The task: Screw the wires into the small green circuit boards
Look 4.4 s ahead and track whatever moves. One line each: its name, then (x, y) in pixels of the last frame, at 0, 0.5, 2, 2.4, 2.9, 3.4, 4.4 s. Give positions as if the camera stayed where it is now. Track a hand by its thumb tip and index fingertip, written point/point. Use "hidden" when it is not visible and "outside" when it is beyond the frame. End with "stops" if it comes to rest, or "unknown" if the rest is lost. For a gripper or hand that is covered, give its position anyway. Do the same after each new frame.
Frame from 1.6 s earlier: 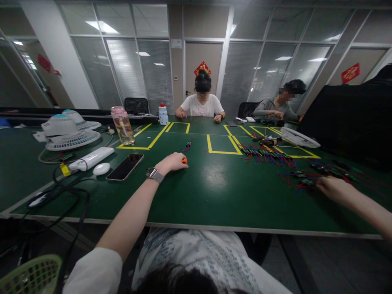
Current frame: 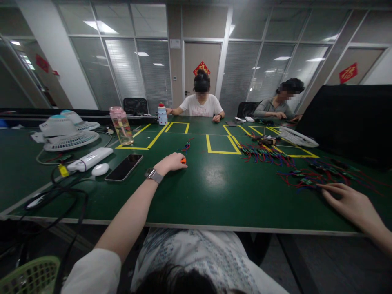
right hand: (320, 192)/(318, 189) (321, 192)/(320, 188) (318, 186)/(320, 188) (306, 177)/(306, 177) (200, 155)/(197, 148) (194, 150)/(189, 143) (192, 144)/(190, 145)

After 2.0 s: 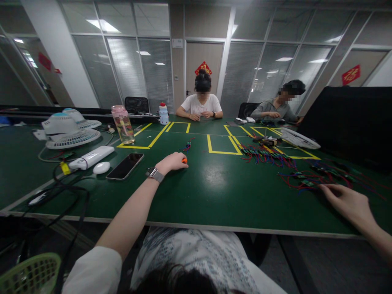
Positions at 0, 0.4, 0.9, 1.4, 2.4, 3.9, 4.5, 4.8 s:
orange-handled screwdriver: (184, 160) (185, 161) (184, 162) (185, 163) (185, 163) (182, 160) (189, 146) (196, 141)
small green circuit board with wires: (188, 145) (188, 145) (188, 145) (188, 145) (187, 144) (205, 172) (207, 170) (207, 175)
left hand: (188, 167)/(185, 165) (188, 167)/(186, 165) (188, 168)/(186, 165) (188, 170)/(186, 166) (188, 170)/(185, 166) (186, 164)/(184, 162) (191, 147)/(192, 152) (198, 142)/(200, 137)
right hand: (320, 187)/(322, 190) (307, 179)/(307, 179) (200, 155)/(197, 147) (195, 150)/(190, 143) (193, 143)/(191, 145) (214, 175)/(210, 173) (213, 171)/(209, 173) (212, 179)/(208, 177)

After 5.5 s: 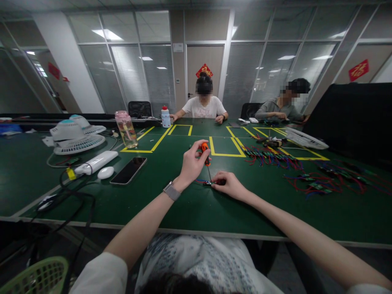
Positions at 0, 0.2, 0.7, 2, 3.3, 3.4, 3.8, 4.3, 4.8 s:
orange-handled screwdriver: (206, 158) (207, 159) (208, 160) (215, 164) (213, 163) (213, 163) stops
left hand: (210, 151)/(208, 143) (211, 152)/(209, 144) (212, 153)/(211, 145) (222, 156)/(225, 153) (222, 153)/(224, 150) (220, 152)/(224, 148) (220, 151)/(222, 149) (217, 149)/(219, 146) (214, 148)/(217, 141)

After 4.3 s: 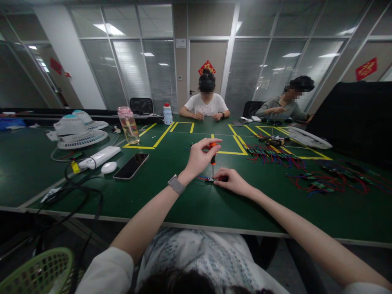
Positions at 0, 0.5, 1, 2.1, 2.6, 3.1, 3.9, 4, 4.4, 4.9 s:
left hand: (220, 146)/(222, 143) (217, 144)/(220, 138) (213, 143)/(218, 136) (215, 145)/(219, 143) (217, 148)/(217, 143) (220, 149)/(221, 142) (217, 147)/(220, 140) (215, 146)/(219, 138) (217, 148)/(221, 140) (218, 151)/(224, 141)

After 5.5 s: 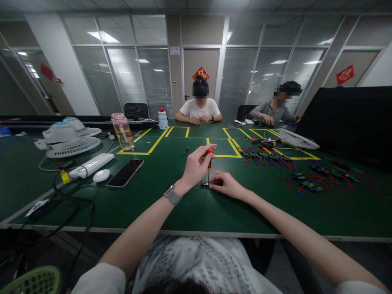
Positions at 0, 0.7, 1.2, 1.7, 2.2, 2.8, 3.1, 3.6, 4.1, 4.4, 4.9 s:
left hand: (213, 155)/(217, 147) (217, 155)/(216, 151) (215, 153)/(220, 146) (211, 150)/(219, 145) (208, 149)/(212, 148) (211, 153)/(214, 148) (210, 151)/(212, 144) (206, 150)/(211, 140) (205, 150)/(209, 144) (210, 151)/(212, 145) (205, 150)/(210, 141)

